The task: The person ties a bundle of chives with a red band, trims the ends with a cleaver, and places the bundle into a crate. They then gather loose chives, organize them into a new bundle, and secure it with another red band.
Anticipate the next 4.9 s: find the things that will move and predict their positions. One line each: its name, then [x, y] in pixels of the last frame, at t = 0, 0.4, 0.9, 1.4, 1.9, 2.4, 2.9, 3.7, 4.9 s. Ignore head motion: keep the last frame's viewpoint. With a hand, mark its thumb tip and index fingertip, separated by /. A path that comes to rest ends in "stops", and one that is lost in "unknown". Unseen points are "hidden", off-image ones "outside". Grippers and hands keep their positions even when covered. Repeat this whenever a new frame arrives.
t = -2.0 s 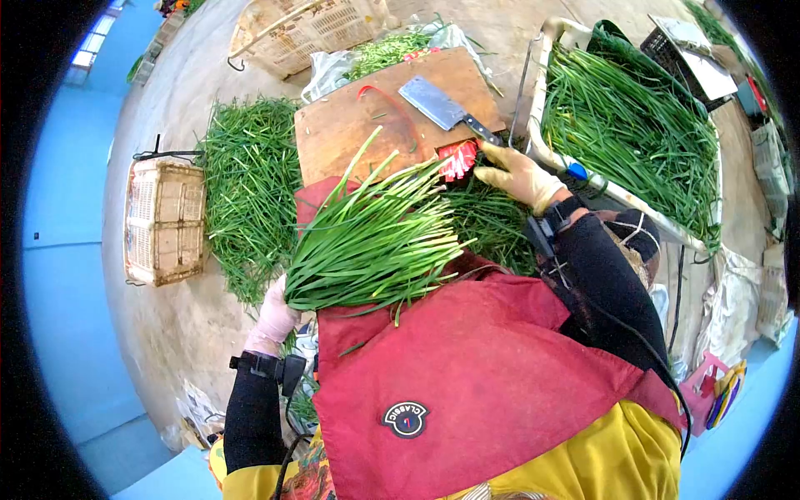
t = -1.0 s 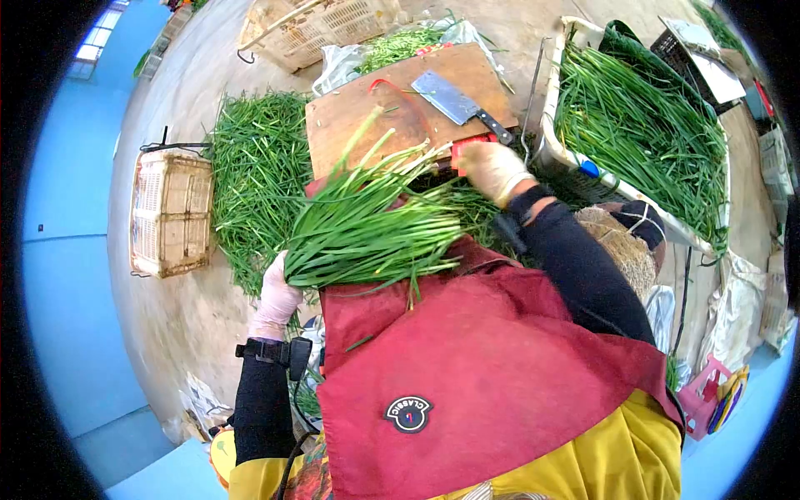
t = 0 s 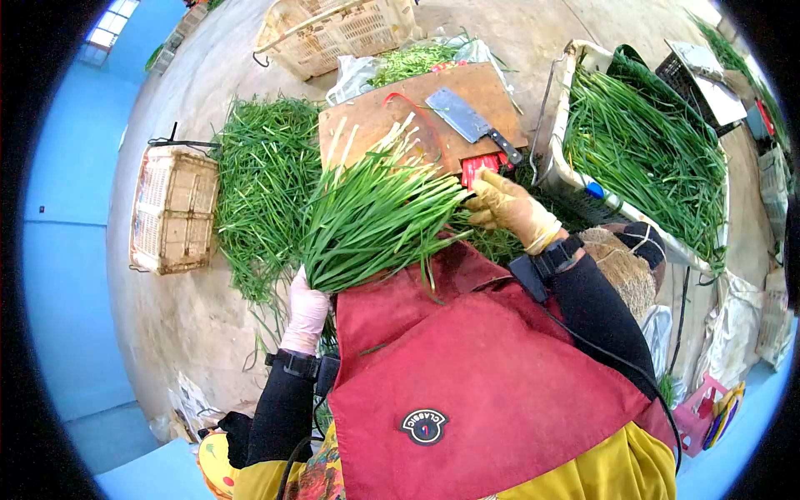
right hand: [477, 179]/[469, 181] [414, 230]/[416, 217] [498, 184]/[501, 189] [449, 218]/[446, 211] [474, 205]/[465, 207] [464, 211]/[461, 210] [469, 196]/[467, 192] [452, 216]/[444, 211] [431, 243]/[418, 235]

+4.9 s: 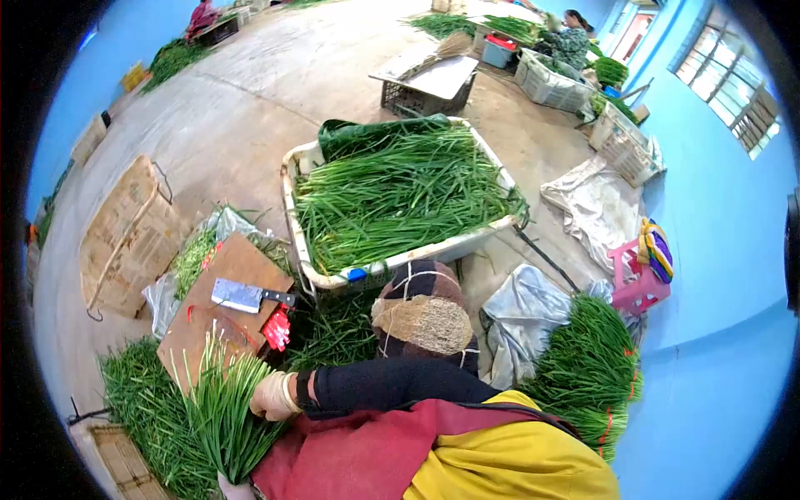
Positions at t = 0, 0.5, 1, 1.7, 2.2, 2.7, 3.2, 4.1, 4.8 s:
bunch of green chives: [231, 415] [237, 412] [168, 360] [250, 418] [246, 426] [252, 424] [252, 424] stops
left hand: [240, 468]/[225, 454] [239, 472]/[225, 456] [129, 416]/[117, 394] [231, 481]/[237, 456] [238, 487]/[241, 462] stops
right hand: [274, 412]/[264, 411] [267, 343]/[273, 348] [246, 309]/[235, 300] [259, 357]/[254, 348] [248, 389]/[255, 383] [299, 353]/[294, 339] [281, 353]/[276, 340] [300, 367]/[314, 353] [292, 367]/[283, 356]

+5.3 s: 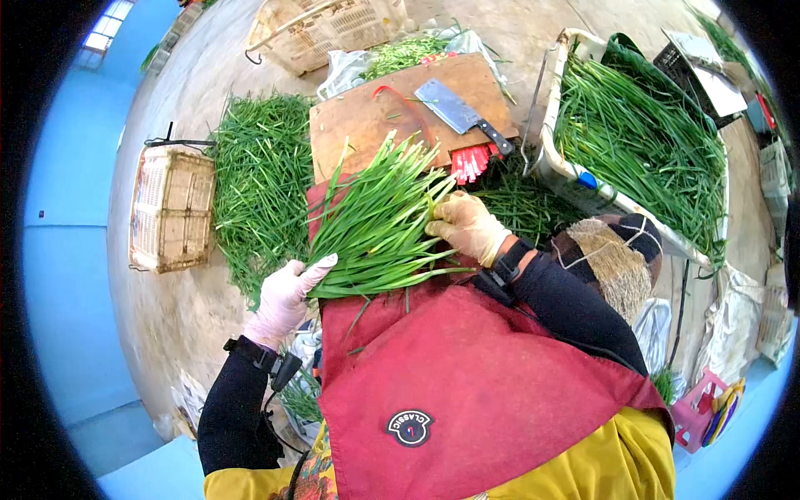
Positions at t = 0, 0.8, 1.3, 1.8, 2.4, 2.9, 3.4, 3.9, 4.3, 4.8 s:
right hand: [428, 228]/[434, 222] [438, 194]/[433, 167] [429, 156]/[432, 137] [434, 161]/[447, 157] [389, 174]/[411, 160] [518, 185]/[519, 174] [438, 194]/[439, 189] [462, 187]/[459, 167] [437, 198]/[433, 191] [437, 212]/[434, 204]

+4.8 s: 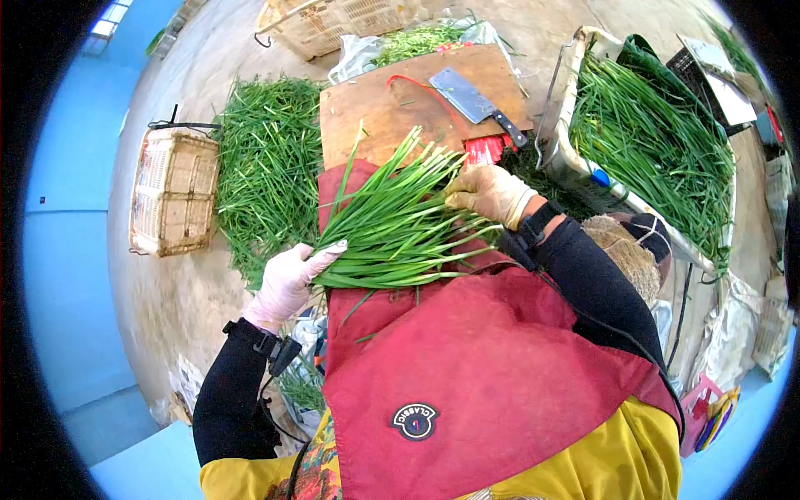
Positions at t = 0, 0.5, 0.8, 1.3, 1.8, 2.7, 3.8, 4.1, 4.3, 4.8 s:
right hand: [452, 201]/[448, 192] [454, 208]/[448, 197] [470, 198]/[466, 194] [472, 152]/[470, 146] [540, 186]/[540, 184] [449, 178]/[449, 180] [458, 225]/[439, 212] [439, 231]/[429, 223] [441, 227]/[434, 222] [442, 158]/[447, 137]

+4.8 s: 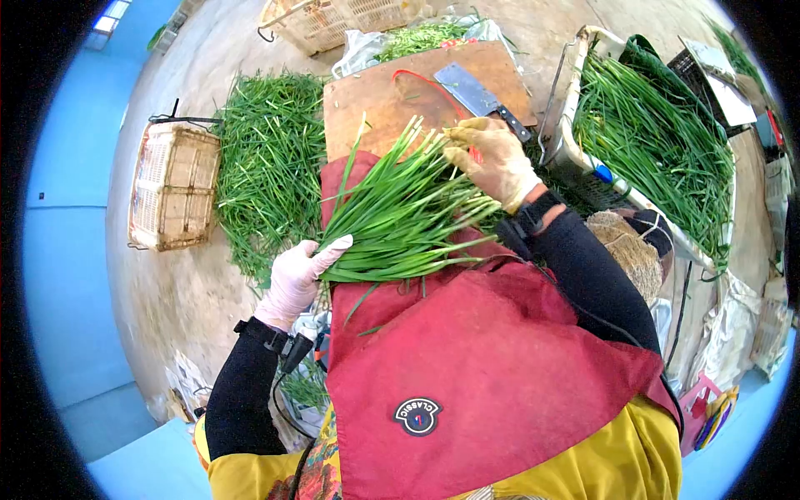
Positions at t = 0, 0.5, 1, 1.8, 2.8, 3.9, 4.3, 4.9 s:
right hand: [450, 149]/[455, 128] [447, 146]/[447, 136] [499, 150]/[496, 135] [437, 173]/[434, 168] [459, 224]/[463, 216] [521, 198]/[521, 191] [441, 226]/[435, 215] [537, 194]/[540, 192]

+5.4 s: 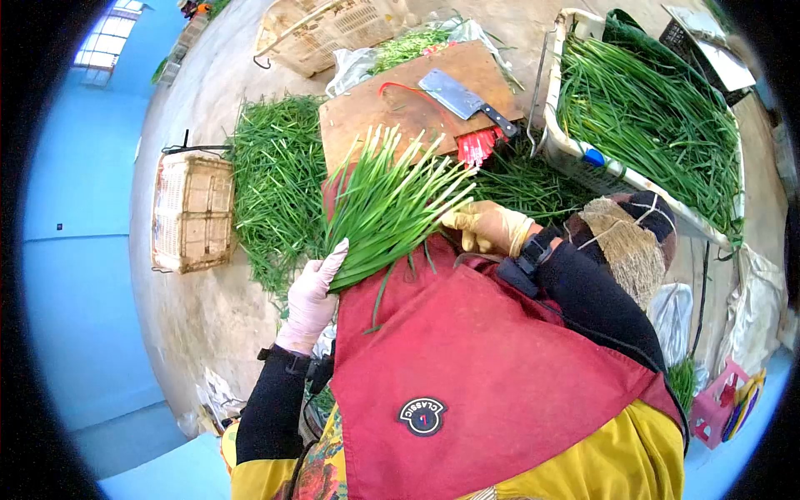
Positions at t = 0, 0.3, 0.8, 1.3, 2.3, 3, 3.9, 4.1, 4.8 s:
bunch of green chives: [388, 212] [383, 224] [385, 236] [418, 228] [405, 263] [395, 259] [395, 245] [404, 243] [405, 209]
left hand: [328, 282]/[344, 243] [341, 317]/[359, 270] [352, 216]/[339, 176] [407, 250]/[421, 216] [409, 294]/[426, 252] [399, 291]/[415, 250] [385, 272]/[409, 242] [372, 245]/[408, 241] [392, 184]/[407, 184]
right hand: [445, 213]/[447, 230] [442, 179]/[431, 189] [407, 151]/[394, 148] [413, 159]/[406, 148] [529, 106]/[518, 99] [510, 173]/[510, 167] [481, 123]/[480, 112] [435, 124]/[420, 124] [425, 166]/[415, 149]

